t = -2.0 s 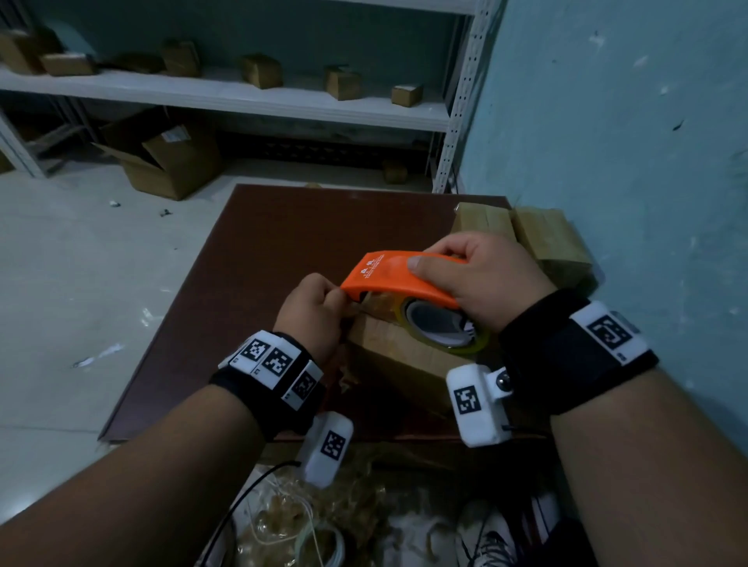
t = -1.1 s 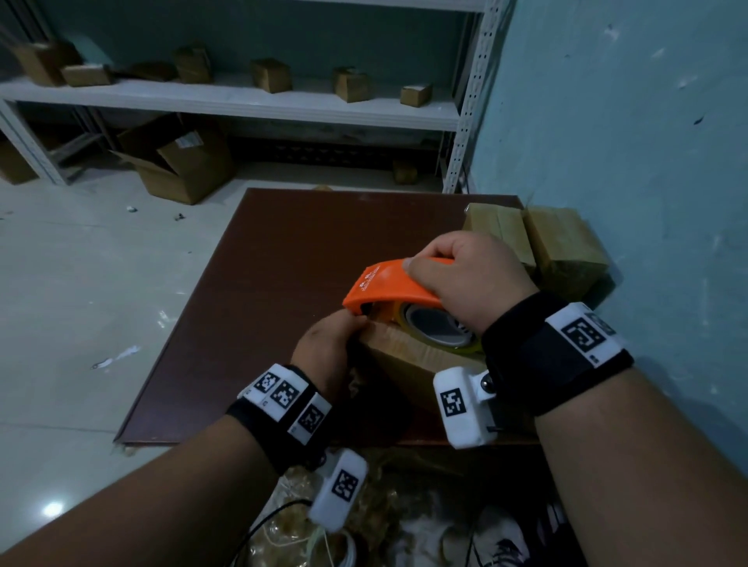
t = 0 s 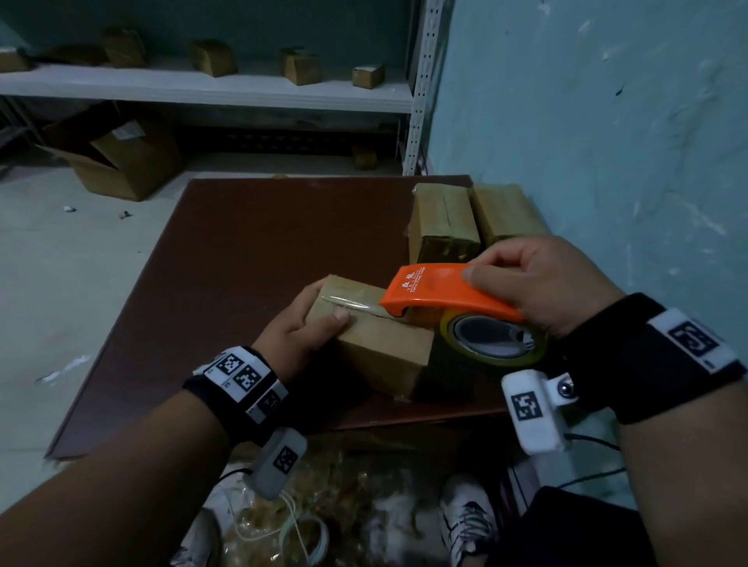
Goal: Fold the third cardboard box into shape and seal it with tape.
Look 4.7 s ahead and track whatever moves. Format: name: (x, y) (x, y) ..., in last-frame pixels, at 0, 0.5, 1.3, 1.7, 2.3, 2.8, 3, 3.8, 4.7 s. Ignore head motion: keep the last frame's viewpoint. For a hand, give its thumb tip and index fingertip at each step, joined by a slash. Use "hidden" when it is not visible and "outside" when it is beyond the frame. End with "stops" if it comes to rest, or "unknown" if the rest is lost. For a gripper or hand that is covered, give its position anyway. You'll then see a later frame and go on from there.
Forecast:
orange tape dispenser: (462, 307) (484, 319) (461, 316) (486, 319) (447, 337) (442, 304) (439, 302) (459, 316) (429, 293)
small cardboard box: (369, 334) (356, 337) (347, 331) (348, 325) (337, 323) (331, 316) (330, 315) (342, 313) (328, 308)
left hand: (346, 311)/(341, 275) (324, 306)/(322, 278) (415, 397)/(384, 280) (393, 365)/(392, 279) (386, 361)/(378, 272) (395, 362)/(401, 317) (400, 353)/(403, 321) (331, 278)/(309, 275) (310, 270)/(286, 263)
right hand: (459, 271)/(464, 280) (473, 289)/(479, 290) (448, 287)/(459, 286) (472, 294)/(481, 293) (431, 324)/(451, 320) (442, 289)/(455, 282) (437, 297)/(450, 284) (365, 288)/(409, 265) (426, 313)/(446, 275)

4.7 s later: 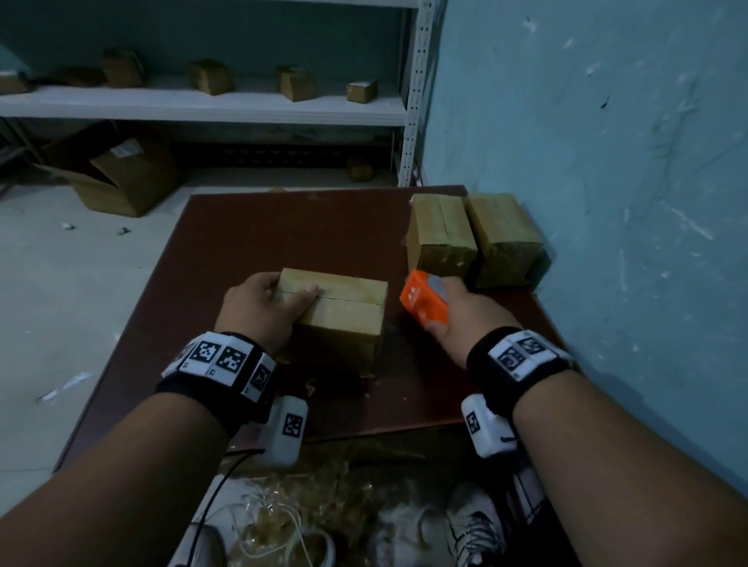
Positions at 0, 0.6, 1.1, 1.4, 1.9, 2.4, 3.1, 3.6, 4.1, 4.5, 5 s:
orange tape dispenser: (430, 302) (423, 292) (401, 311) (408, 305) (447, 306) (432, 298) (432, 293) (440, 293) (431, 276) (413, 306) (457, 305)
small cardboard box: (333, 319) (328, 293) (330, 301) (330, 301) (330, 301) (330, 301) (340, 285) (340, 284) (343, 283) (345, 276) (350, 273)
left hand: (313, 282)/(289, 276) (346, 330)/(351, 283) (347, 288)/(347, 289) (334, 294)/(332, 298) (319, 336)/(308, 342) (323, 327)/(294, 330) (361, 321)/(374, 294) (359, 315)/(370, 289) (359, 318)/(370, 298) (361, 319)/(366, 304) (360, 322)/(364, 310)
right hand: (428, 321)/(446, 283) (432, 316)/(420, 250) (410, 327)/(395, 266) (417, 324)/(407, 264) (454, 319)/(443, 269) (438, 310)/(432, 265) (435, 302)/(432, 263) (437, 301)/(440, 258) (422, 284)/(438, 262) (408, 316)/(421, 295) (376, 290)/(380, 286)

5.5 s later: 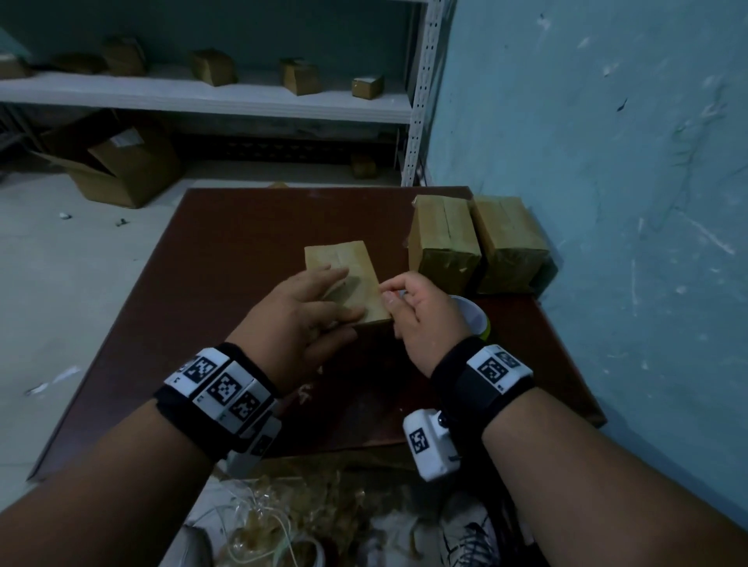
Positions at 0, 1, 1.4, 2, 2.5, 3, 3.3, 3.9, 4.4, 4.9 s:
orange tape dispenser: (471, 317) (471, 317) (471, 317) (471, 317) (471, 317) (471, 317) (417, 313) (431, 295) (425, 298) (401, 310)
small cardboard box: (347, 290) (342, 296) (342, 289) (349, 289) (354, 289) (339, 292) (348, 291) (318, 290) (346, 290) (339, 289)
left hand: (348, 334)/(358, 315) (343, 318)/(277, 251) (380, 324)/(307, 276) unknown
right hand: (387, 290)/(378, 287) (372, 323)/(359, 281) (376, 329)/(360, 286) unknown

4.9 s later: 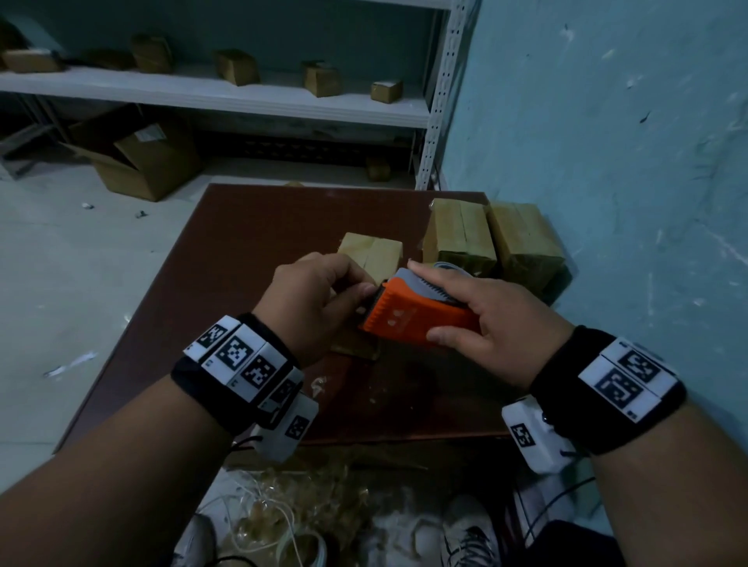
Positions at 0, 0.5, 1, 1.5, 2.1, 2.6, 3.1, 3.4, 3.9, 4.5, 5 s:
orange tape dispenser: (421, 307) (450, 307) (424, 315) (421, 311) (447, 310) (443, 299) (447, 332) (497, 315) stops
small cardboard box: (367, 278) (367, 278) (367, 278) (367, 278) (372, 280) (374, 286) (384, 293) (382, 294) (386, 299) (380, 297) (377, 295)
left hand: (368, 290)/(368, 297) (314, 284)/(312, 289) (321, 299)/(305, 300) (346, 285)/(329, 237) (360, 298)/(358, 272) (372, 304)/(361, 281) (369, 324)/(364, 300) (363, 326)/(359, 315) (357, 312)/(367, 307) (368, 340)/(367, 309) (290, 245)/(292, 246)
right hand: (428, 332)/(413, 255) (455, 325)/(444, 257) (432, 328)/(423, 264) (429, 324)/(419, 264) (446, 318)/(445, 266) (440, 304)/(448, 265) (428, 292)/(434, 271) (386, 316)/(389, 301) (408, 293)/(408, 288) (390, 332)/(393, 290) (393, 334)/(387, 281)

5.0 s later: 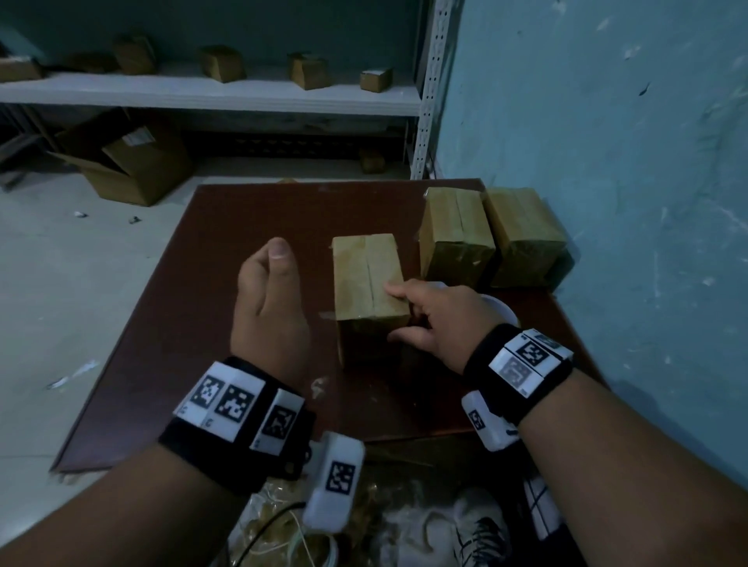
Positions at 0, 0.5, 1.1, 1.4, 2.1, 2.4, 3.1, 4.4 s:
small cardboard box: (369, 292) (370, 289) (378, 288) (379, 293) (367, 300) (361, 303) (364, 213) (396, 234)
left hand: (276, 244)/(281, 245) (342, 250)/(341, 255) (360, 289)/(337, 264) (370, 291)/(339, 265) (372, 297)/(337, 276) (366, 304)/(319, 272) (351, 232)/(337, 219) (357, 248)/(340, 235)
right hand: (391, 330)/(383, 276) (390, 330)/(379, 284) (387, 268)/(407, 249) (413, 266)/(418, 247) (397, 263)/(405, 255) (384, 290)/(392, 258) (395, 231)/(396, 223) (418, 258)/(420, 249)

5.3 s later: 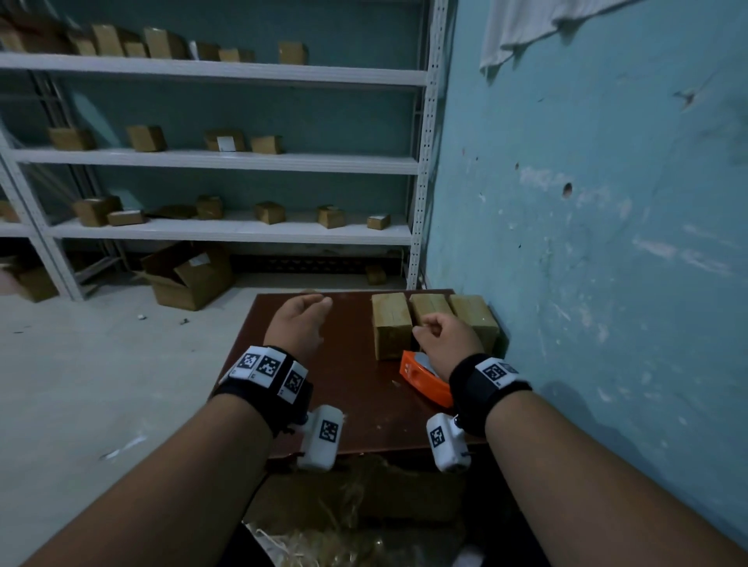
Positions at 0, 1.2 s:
left hand: (330, 299)/(330, 300) (433, 376)/(413, 373)
right hand: (418, 326)/(423, 318) (455, 378)/(460, 389)

